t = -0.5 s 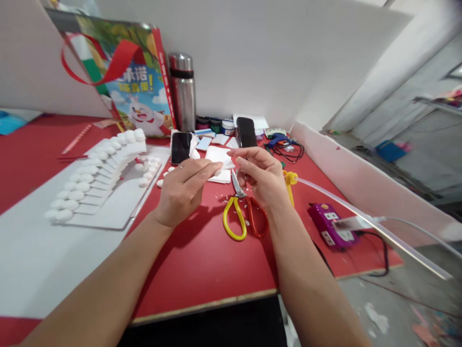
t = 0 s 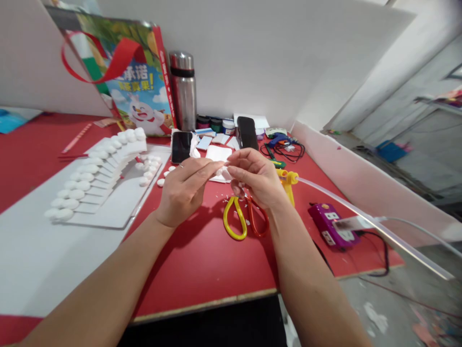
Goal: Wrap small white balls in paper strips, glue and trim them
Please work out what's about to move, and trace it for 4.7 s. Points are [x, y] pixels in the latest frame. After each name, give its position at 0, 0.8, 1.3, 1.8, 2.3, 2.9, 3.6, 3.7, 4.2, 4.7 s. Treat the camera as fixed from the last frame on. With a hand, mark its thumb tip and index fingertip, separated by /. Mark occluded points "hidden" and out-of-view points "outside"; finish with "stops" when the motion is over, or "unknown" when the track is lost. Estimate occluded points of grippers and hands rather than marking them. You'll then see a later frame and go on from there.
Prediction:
left hand: [211, 176]/[227, 164] [217, 171]/[226, 166] [222, 174]/[221, 172] [219, 173]/[217, 170] [217, 174]/[220, 166] [218, 174]/[221, 167] [217, 171]/[223, 164] [216, 171]/[223, 164] [221, 177]/[225, 167] [220, 172]/[217, 173]
right hand: [228, 168]/[232, 161] [236, 155]/[231, 162] [219, 170]/[225, 171] [226, 174]/[224, 174] [226, 163]/[227, 169] [217, 172]/[223, 172] [212, 168]/[219, 174] [214, 167]/[220, 174] [218, 175]/[221, 181] [217, 177]/[221, 177]

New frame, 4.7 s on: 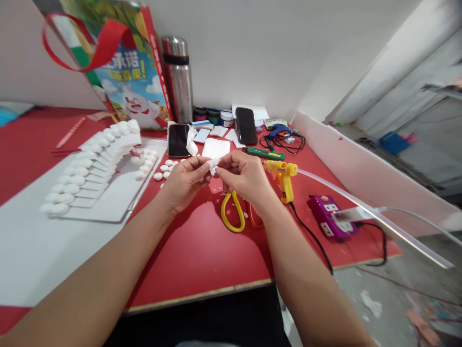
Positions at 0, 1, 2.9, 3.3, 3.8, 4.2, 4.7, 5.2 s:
yellow hot glue gun: [283, 173] [283, 173] hidden [279, 162] [261, 176] [256, 179] [255, 181] [254, 182]
right hand: [213, 170]/[218, 169] [215, 167]/[224, 161] unknown

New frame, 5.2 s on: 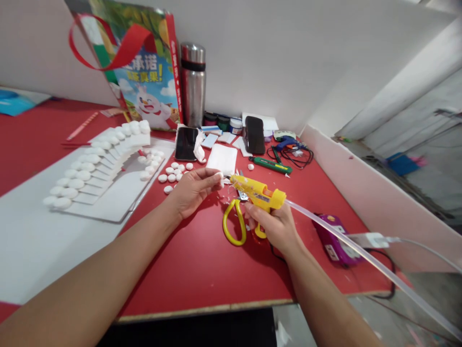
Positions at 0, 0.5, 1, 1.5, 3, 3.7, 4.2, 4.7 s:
small white ball with paper strip wrap: [220, 177] [221, 178] [221, 177] [221, 176] [236, 193] [233, 190] stops
yellow hot glue gun: [260, 196] [261, 194] [261, 194] [272, 190] [292, 193] stops
left hand: [224, 176]/[220, 174] [226, 178]/[223, 176] [224, 176]/[221, 175] [223, 176]/[220, 175] [237, 197]/[236, 191] [237, 194]/[237, 191] [236, 191]/[236, 190] [236, 190]/[234, 188]
right hand: [246, 204]/[249, 217] [248, 203]/[250, 216] [249, 203]/[251, 216] [259, 197]/[258, 209] [288, 230]/[285, 215] [243, 191]/[239, 191] stops

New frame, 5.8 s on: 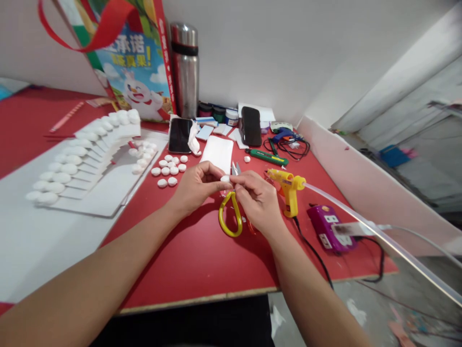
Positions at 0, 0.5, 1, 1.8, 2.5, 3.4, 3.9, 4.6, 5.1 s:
small white ball with paper strip wrap: [225, 179] [221, 172] [220, 174] [229, 182] [223, 177] [214, 162] [217, 164] stops
yellow hot glue gun: [288, 183] [288, 183] [288, 183] [288, 183] [288, 183] [258, 177] [255, 179] stops
left hand: [235, 188]/[223, 179] [228, 176]/[224, 168] [226, 175]/[220, 171] [230, 182]/[231, 178] [223, 177]/[227, 173] [215, 162]/[215, 157] [217, 164]/[217, 160] stops
right hand: [239, 185]/[226, 182] [238, 185]/[229, 171] [234, 187]/[226, 174] [236, 182]/[234, 185] [293, 209]/[298, 214] [246, 185]/[243, 194] [242, 188]/[240, 200] [242, 188]/[245, 203] [241, 189]/[244, 204]

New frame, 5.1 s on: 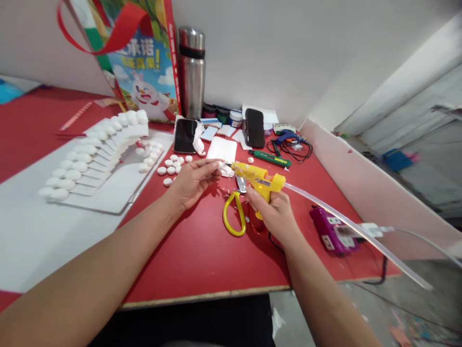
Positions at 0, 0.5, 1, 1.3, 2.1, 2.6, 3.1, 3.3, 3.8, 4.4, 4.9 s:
small white ball with paper strip wrap: [222, 166] [221, 164] [227, 169] [226, 170] [224, 172] [219, 167] [218, 167] [217, 167] [230, 174] stops
yellow hot glue gun: [261, 181] [266, 179] [294, 182] stops
left hand: [222, 164]/[222, 162] [222, 164]/[221, 160] [227, 168]/[224, 165] [226, 167]/[226, 168] [223, 170]/[227, 169] [218, 161]/[220, 167] [218, 160]/[220, 167] [219, 161]/[219, 165] [231, 172]/[236, 169] [231, 173]/[230, 165] [229, 175]/[226, 164]
right hand: [246, 189]/[248, 204] [253, 186]/[253, 200] [280, 186]/[288, 197] [280, 194]/[293, 203] [282, 198]/[288, 201] [284, 202]/[291, 193] [284, 207]/[287, 197] [249, 170]/[248, 178] [234, 172]/[232, 176] [232, 178]/[232, 175] [232, 178]/[232, 175]

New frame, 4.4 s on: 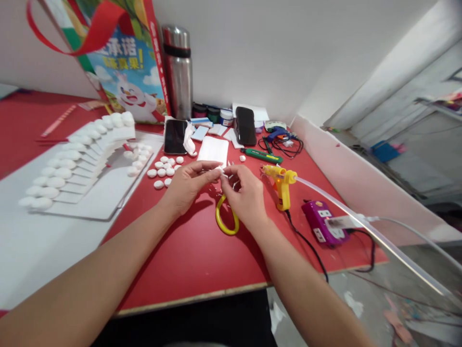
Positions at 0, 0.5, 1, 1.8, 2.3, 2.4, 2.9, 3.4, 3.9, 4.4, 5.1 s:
small white ball with paper strip wrap: [221, 171] [218, 171] [220, 176] [216, 172] [209, 166] [208, 165] [209, 168] [210, 167] [209, 166] [208, 164] [213, 167]
yellow hot glue gun: [282, 178] [282, 178] [282, 178] [282, 178] [264, 164] [249, 169] [243, 176] [244, 176] [244, 176] [249, 175] [281, 176]
left hand: [221, 172]/[221, 164] [219, 174]/[217, 164] [224, 176]/[222, 172] [217, 172]/[212, 169] [212, 165]/[204, 162] [212, 164]/[203, 162] [212, 166]/[205, 164] [213, 165]/[206, 164] [212, 164]/[204, 163] [210, 163]/[204, 161] [213, 169]/[213, 161]
right hand: [223, 177]/[223, 174] [223, 177]/[223, 174] [225, 176]/[224, 178] [273, 185]/[280, 191] [247, 174]/[245, 181] [235, 177]/[236, 187] [231, 183]/[235, 201] [233, 184]/[238, 205] [233, 184]/[238, 205] [238, 182]/[244, 205] [269, 182]/[283, 194]

